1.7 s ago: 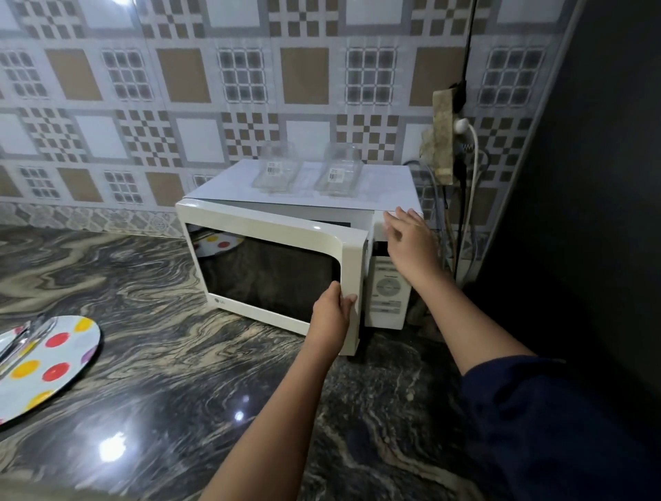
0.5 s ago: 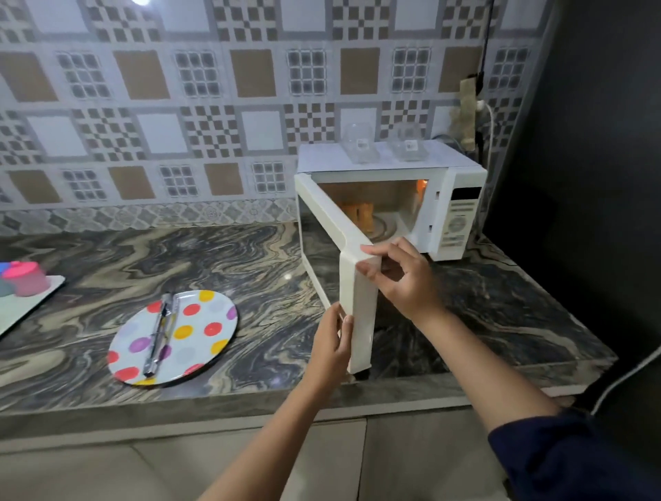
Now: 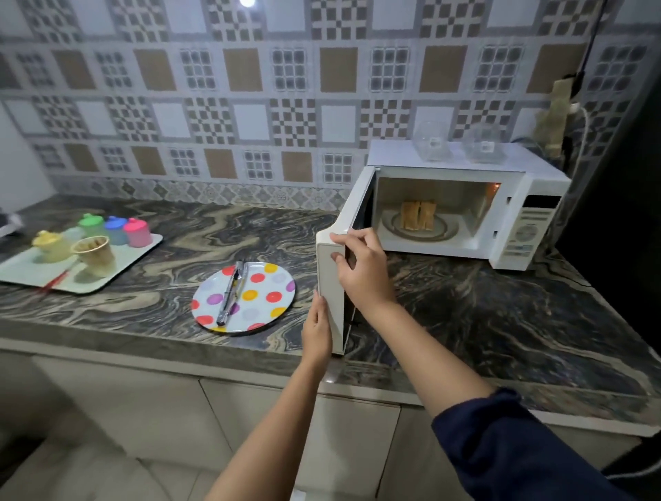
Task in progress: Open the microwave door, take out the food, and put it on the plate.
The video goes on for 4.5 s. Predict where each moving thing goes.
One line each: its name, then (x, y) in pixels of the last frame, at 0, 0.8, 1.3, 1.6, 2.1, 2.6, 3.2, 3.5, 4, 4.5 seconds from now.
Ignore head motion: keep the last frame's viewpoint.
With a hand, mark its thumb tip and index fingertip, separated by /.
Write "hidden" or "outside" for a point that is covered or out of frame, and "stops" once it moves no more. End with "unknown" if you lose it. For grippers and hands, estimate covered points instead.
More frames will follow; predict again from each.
polka-dot plate: (244, 296) (244, 296) (249, 300) (253, 303) (247, 299) (217, 322) (250, 448) (348, 479) (467, 419) (486, 325)
metal tongs: (231, 292) (231, 292) (231, 292) (237, 295) (232, 290) (200, 314) (227, 440) (325, 468) (451, 404) (472, 313)
left hand: (324, 294)/(320, 289) (214, 304)/(224, 300) (191, 295)/(192, 293) (202, 289)/(204, 291) (199, 284)/(195, 273) (160, 312)/(156, 295) (173, 446)/(177, 418) (276, 460)/(274, 422) (406, 387)/(402, 364) (443, 307)/(437, 294)
right hand: (339, 254)/(334, 237) (252, 252)/(248, 247) (293, 291)/(299, 290) (293, 288)/(291, 291) (288, 285)/(293, 280) (271, 306)/(276, 297) (331, 427)/(336, 406) (438, 481)/(440, 454) (560, 430)/(556, 432) (555, 324)/(552, 328)

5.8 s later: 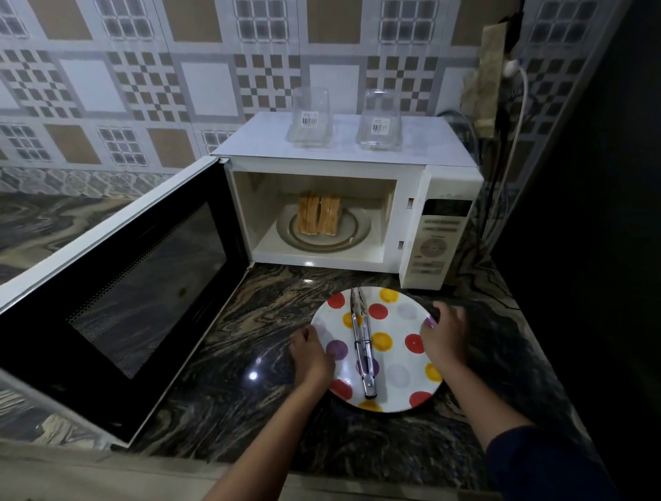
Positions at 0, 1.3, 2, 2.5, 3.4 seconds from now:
metal tongs: (362, 342) (325, 296) (321, 282) (314, 246) (300, 227)
left hand: (323, 345)/(305, 321) (299, 263)/(300, 262) (308, 256)/(308, 265) (285, 306)/(283, 294) (289, 316)/(291, 304)
right hand: (426, 323)/(432, 309) (338, 297)/(338, 320) (328, 292)/(328, 300) (306, 253)/(328, 257) (288, 236)/(300, 240)

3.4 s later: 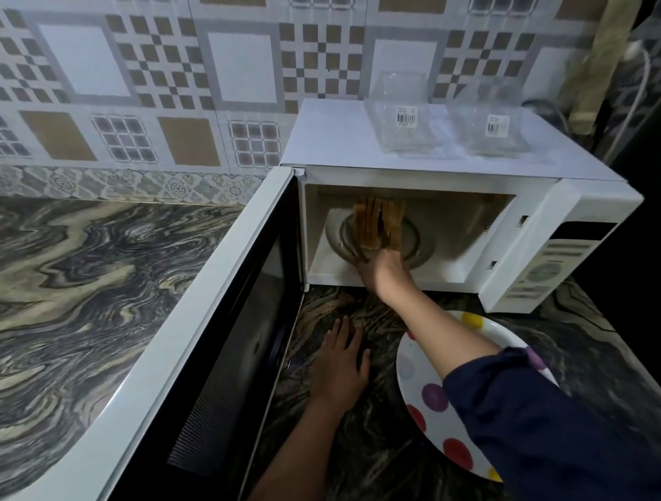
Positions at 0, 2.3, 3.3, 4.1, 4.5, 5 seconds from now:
metal tongs: (374, 246) (365, 240) (511, 376) (543, 394) (563, 413) (506, 348)
sandwich: (367, 222) (361, 227) (475, 334) (520, 354) stops
left hand: (366, 353)/(360, 334) (366, 349)/(359, 323) (409, 439)/(384, 397) (408, 442)/(384, 400) (409, 443)/(384, 401) (402, 431)/(384, 392)
right hand: (361, 258)/(371, 260) (371, 226)/(385, 223) (510, 392)/(519, 395) (528, 406)/(548, 414) (542, 425)/(581, 432) (493, 372)/(531, 358)

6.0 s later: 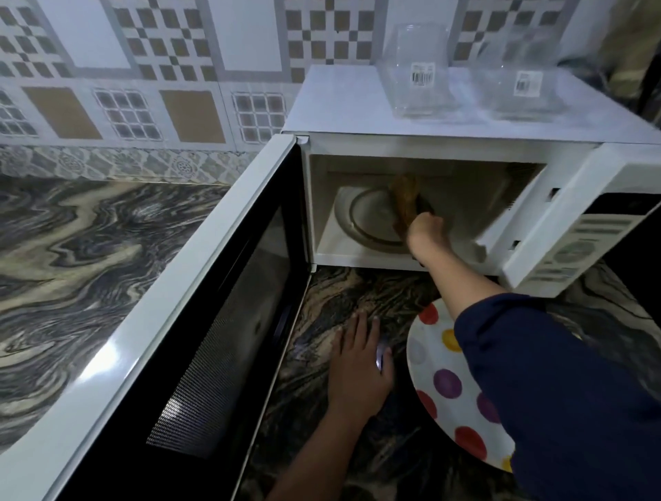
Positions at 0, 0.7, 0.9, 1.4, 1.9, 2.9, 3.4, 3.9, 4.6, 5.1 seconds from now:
metal tongs: (411, 215) (419, 224) (436, 243) (488, 376) (535, 405) (566, 438) outside outside outside outside
sandwich: (405, 197) (417, 207) (434, 220) (481, 344) (538, 385) stops
left hand: (389, 353)/(377, 329) (388, 353)/(374, 329) (387, 358)/(370, 334) (395, 434)/(375, 382) (392, 437)/(374, 391) (399, 470)/(379, 420) outside/(535, 494) (457, 498)/(469, 490) (432, 451)/(437, 435) (441, 437)/(445, 413)
right hand: (428, 225)/(420, 232) (415, 237)/(423, 248) (432, 254)/(443, 276) (485, 396)/(495, 417) (526, 422)/(561, 476) (570, 473)/(594, 483) outside outside outside outside

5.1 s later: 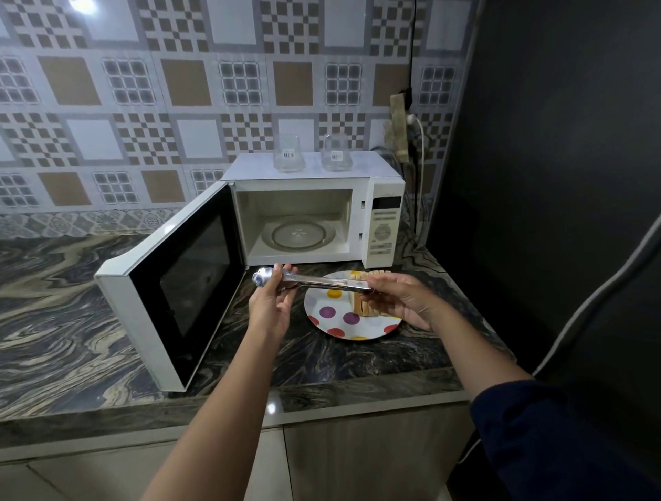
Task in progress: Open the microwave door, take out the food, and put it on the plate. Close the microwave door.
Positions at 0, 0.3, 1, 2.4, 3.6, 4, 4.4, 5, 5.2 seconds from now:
polka-dot plate: (352, 306) (352, 306) (352, 306) (352, 306) (361, 309) (363, 313) (357, 320) (284, 429) outside
metal tongs: (313, 281) (321, 290) (324, 291) (332, 308) (332, 308) (336, 311) (327, 320) (242, 424) outside
sandwich: (379, 277) (379, 277) (379, 277) (379, 277) (379, 277) (394, 290) (390, 295) (329, 392) (279, 464)
sandwich: (360, 293) (360, 293) (360, 293) (360, 293) (360, 293) (370, 297) (363, 304) (291, 407) (234, 479)
left hand: (280, 267)/(286, 266) (294, 269)/(298, 269) (299, 260)/(306, 262) (288, 305)/(279, 300) (307, 305)/(308, 300) (310, 315)/(305, 307) (297, 326)/(294, 316) (194, 453)/(187, 433) outside
right hand: (366, 282)/(360, 282) (349, 298)/(351, 299) (317, 289)/(319, 296) (350, 255)/(349, 261) (401, 296)/(399, 291) (403, 295)/(398, 288) (396, 294)/(389, 287) (346, 363)/(336, 351) (303, 408)/(294, 391)

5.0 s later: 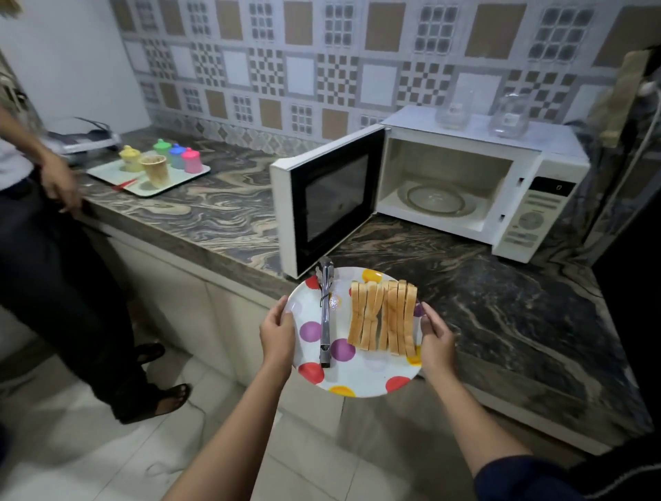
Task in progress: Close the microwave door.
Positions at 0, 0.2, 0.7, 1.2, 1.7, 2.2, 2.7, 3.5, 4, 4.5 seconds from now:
polka-dot plate: (353, 331) (299, 351) (174, 334) (174, 247) (217, 220) (238, 216) (247, 222) (249, 225) (208, 190) (208, 190)
metal tongs: (325, 313) (270, 331) (143, 324) (150, 242) (199, 212) (226, 204) (238, 208) (238, 209) (185, 185) (185, 185)
sandwich: (399, 317) (341, 336) (205, 311) (197, 224) (239, 205) (258, 208) (268, 217) (272, 222) (217, 180) hidden
sandwich: (365, 315) (306, 335) (173, 316) (173, 229) (220, 206) (242, 204) (253, 213) (256, 218) (207, 176) hidden
left hand: (290, 312)/(290, 299) (232, 332)/(235, 319) (93, 330)/(89, 317) (115, 245)/(115, 237) (176, 213)/(179, 208) (212, 205)/(217, 201) (226, 211)/(233, 207) (223, 214)/(231, 211) (277, 166)/(286, 166) (322, 151)/(334, 153)
right hand: (426, 314)/(422, 302) (373, 325)/(372, 312) (250, 299)/(251, 286) (230, 222)/(230, 218) (267, 211)/(269, 212) (284, 219)/(288, 222) (292, 229)/(291, 228) (285, 234)/(298, 229) (246, 156)/(244, 154) (284, 167)/(301, 165)

